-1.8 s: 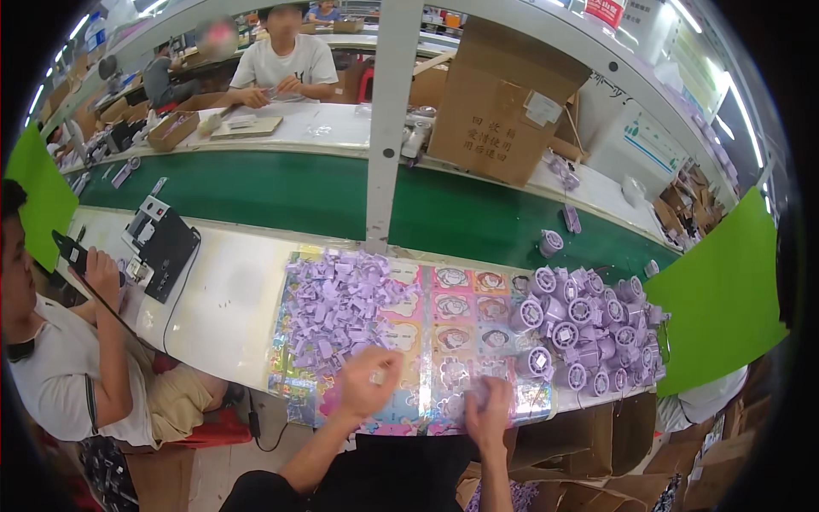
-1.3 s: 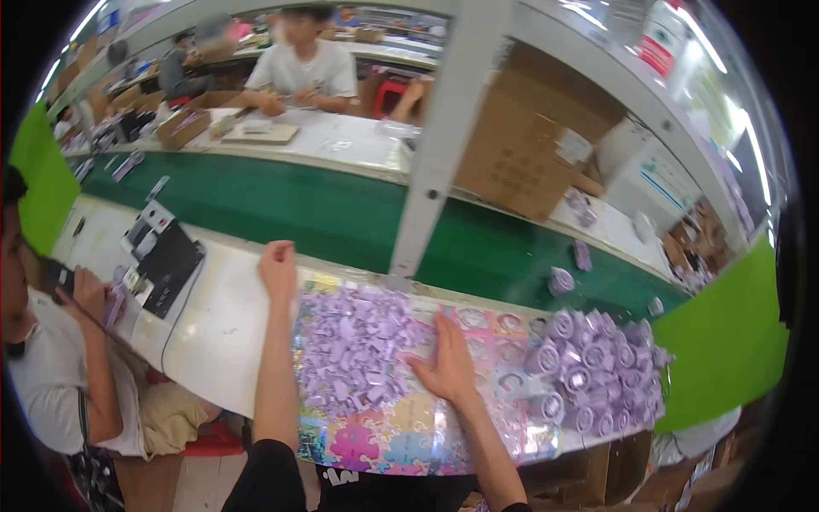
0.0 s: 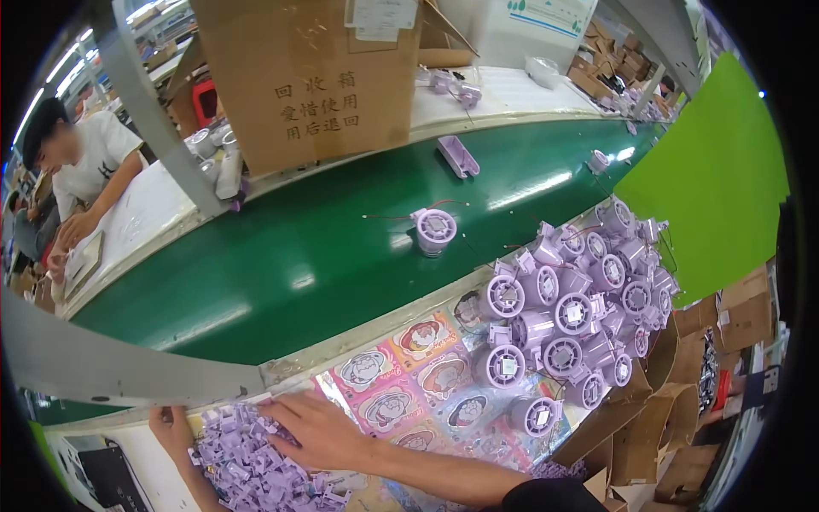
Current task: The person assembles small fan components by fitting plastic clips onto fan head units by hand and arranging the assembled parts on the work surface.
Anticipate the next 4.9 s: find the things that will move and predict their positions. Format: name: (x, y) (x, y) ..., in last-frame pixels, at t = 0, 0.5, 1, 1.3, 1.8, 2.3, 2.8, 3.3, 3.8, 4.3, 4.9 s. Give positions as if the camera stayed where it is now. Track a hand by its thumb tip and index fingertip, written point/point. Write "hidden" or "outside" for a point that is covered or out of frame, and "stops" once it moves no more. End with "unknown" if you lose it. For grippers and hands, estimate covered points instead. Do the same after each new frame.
purple fan head with wires: (435, 230) (435, 230) (435, 230) (435, 230) (435, 230) (435, 230) (435, 230) (435, 230) (296, 290) (349, 303) (356, 335)
small purple plastic clip: hidden hidden hidden hidden hidden hidden hidden (255, 401) (392, 289) (388, 272) (371, 295)
left hand: (174, 400)/(174, 397) (162, 405)/(157, 395) (174, 394)/(176, 411) (168, 401)/(169, 415) (156, 403)/(155, 411) (163, 407)/(162, 410) (166, 405)/(166, 403) (195, 457)/(192, 445) (323, 295)/(261, 277) (339, 321)/(344, 289) (360, 301)/(353, 291)
right hand: (271, 435)/(266, 410) (269, 417)/(272, 414) (274, 422)/(280, 418) (273, 422)/(280, 419) (277, 411)/(285, 409) (278, 408)/(288, 409) (272, 411)/(283, 414) (265, 383)/(259, 381) (380, 288)/(390, 272) (387, 278)/(393, 259) (367, 303)/(368, 281)

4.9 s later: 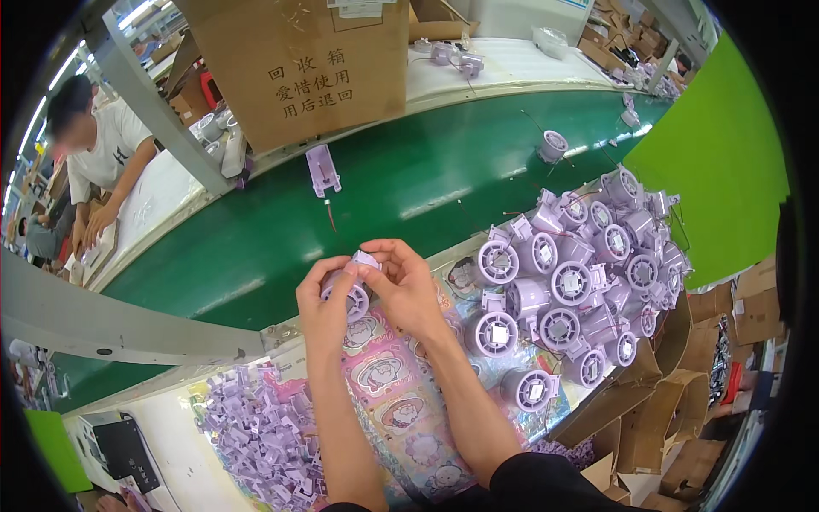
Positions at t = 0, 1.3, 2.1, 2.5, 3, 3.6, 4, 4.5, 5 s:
purple fan head with wires: (348, 300) (420, 238) (422, 251) (417, 260) (422, 260) (425, 240) (273, 174) (215, 220) (215, 220)
purple fan handle shell: (322, 169) (299, 181) (344, 246) (342, 260) (340, 268) (349, 265) (278, 225) (217, 270) (217, 270)
small purple plastic clip: (365, 261) (398, 215) (341, 242) (332, 256) (334, 257) (338, 243) (259, 199) hidden hidden
purple fan head with wires: (553, 146) (553, 146) (553, 146) (553, 146) (553, 146) (553, 146) (553, 146) (553, 146) (460, 188)
left hand: (353, 267)/(348, 257) (266, 211)/(295, 175) (332, 273)/(331, 229) (328, 285)/(334, 247) (331, 275)/(338, 245) (334, 261)/(342, 235) (263, 198)/(250, 207) (382, 172)/(370, 137) (441, 206)/(432, 180)
right hand: (361, 269)/(363, 248) (362, 248)/(386, 218) (366, 268)/(391, 221) (369, 274)/(371, 228) (368, 274)/(368, 228) (379, 260)/(395, 207) (279, 355)/(282, 331) (273, 392)/(261, 362) (254, 383)/(254, 378)

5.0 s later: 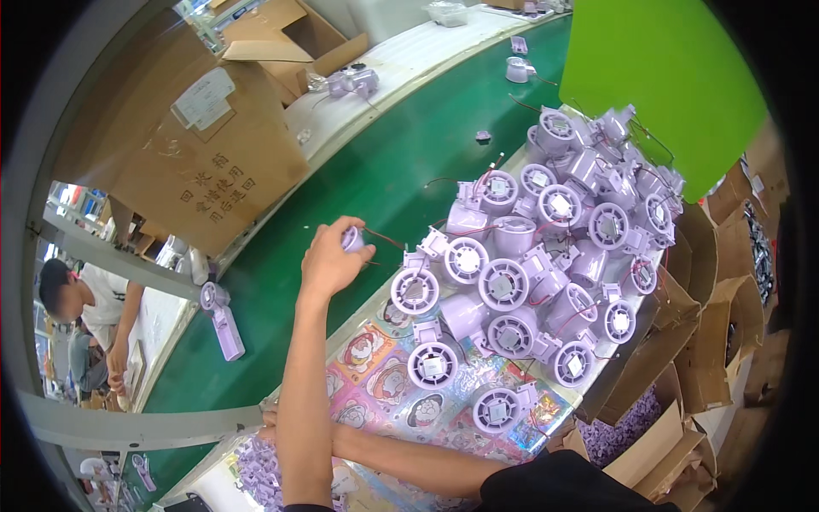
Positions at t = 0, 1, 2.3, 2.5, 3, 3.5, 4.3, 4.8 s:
purple fan head with wires: (351, 238) (187, 368) (247, 362) (258, 354) (267, 345) (274, 359) (283, 361) (270, 374)
small purple plastic clip: hidden (297, 322) (282, 339) (292, 323) (298, 313) (290, 325) (290, 324) (276, 336)
left hand: (369, 247)/(354, 226) (240, 365)/(206, 326) (284, 369)/(271, 333) (288, 359)/(280, 326) (302, 351)/(279, 317) (287, 329)/(287, 322) (282, 329)/(284, 322) (261, 340)/(264, 326)
right hand: (273, 444)/(273, 440) (308, 326)/(307, 313) (296, 332)/(285, 321) (302, 319)/(296, 300) (305, 315)/(302, 292) (297, 332)/(290, 312) (298, 333)/(293, 316) (298, 392)/(289, 374)

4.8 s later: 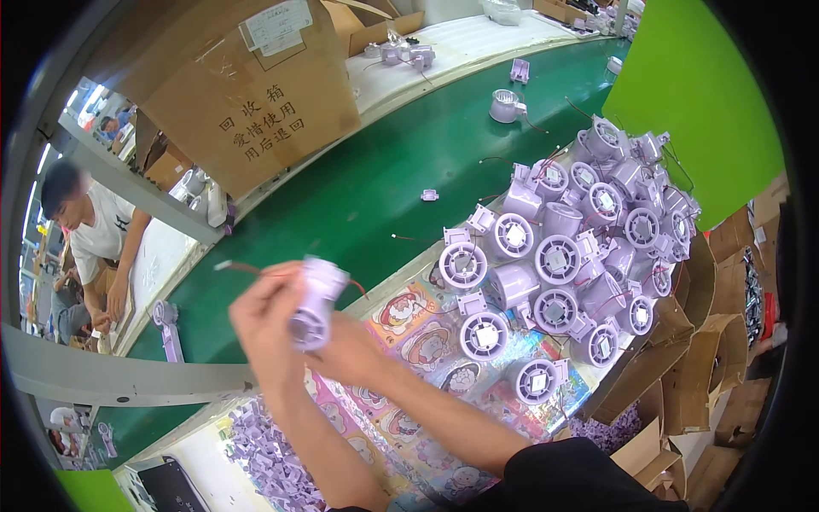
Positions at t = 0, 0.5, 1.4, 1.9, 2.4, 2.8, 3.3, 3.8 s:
purple fan head with wires: (310, 323) (408, 333) stops
small purple plastic clip: (325, 278) (447, 333) (447, 333) (447, 333) (447, 333) (447, 333) (447, 333) hidden
purple fan head with wires: (507, 106) (507, 106) (507, 106) (507, 106) (507, 106) (507, 106) (507, 106) (418, 157)
left hand: (298, 283)/(302, 268) (395, 274)/(396, 270) (281, 308)/(274, 292) (404, 410)/(397, 405) (428, 392)/(423, 395) (422, 382)/(417, 380) (359, 312)/(360, 313) (369, 314)/(366, 314)
right hand: (309, 354)/(302, 332) (296, 359)/(296, 351) (293, 293)/(262, 315) (550, 402)/(555, 418) (761, 323)/(760, 318) (728, 308)/(728, 305) (473, 267)/(464, 257) (413, 169)/(411, 133)

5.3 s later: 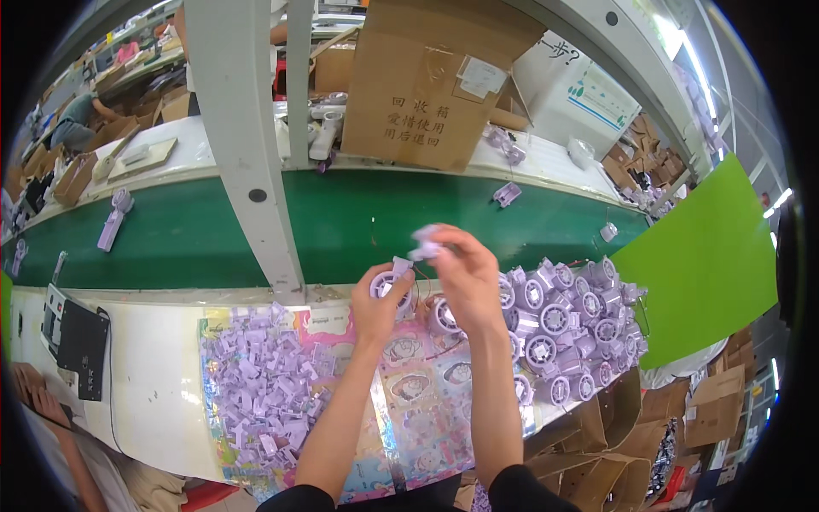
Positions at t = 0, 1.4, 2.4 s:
purple fan head with wires: (389, 289) (396, 320) (392, 317)
small purple plastic clip: (426, 243) (417, 291) (407, 282)
left hand: (408, 274)/(400, 269) (403, 295)/(404, 290) (387, 284)/(396, 288)
right hand: (437, 253)/(430, 237) (423, 295)/(421, 277) (408, 289)/(411, 279)

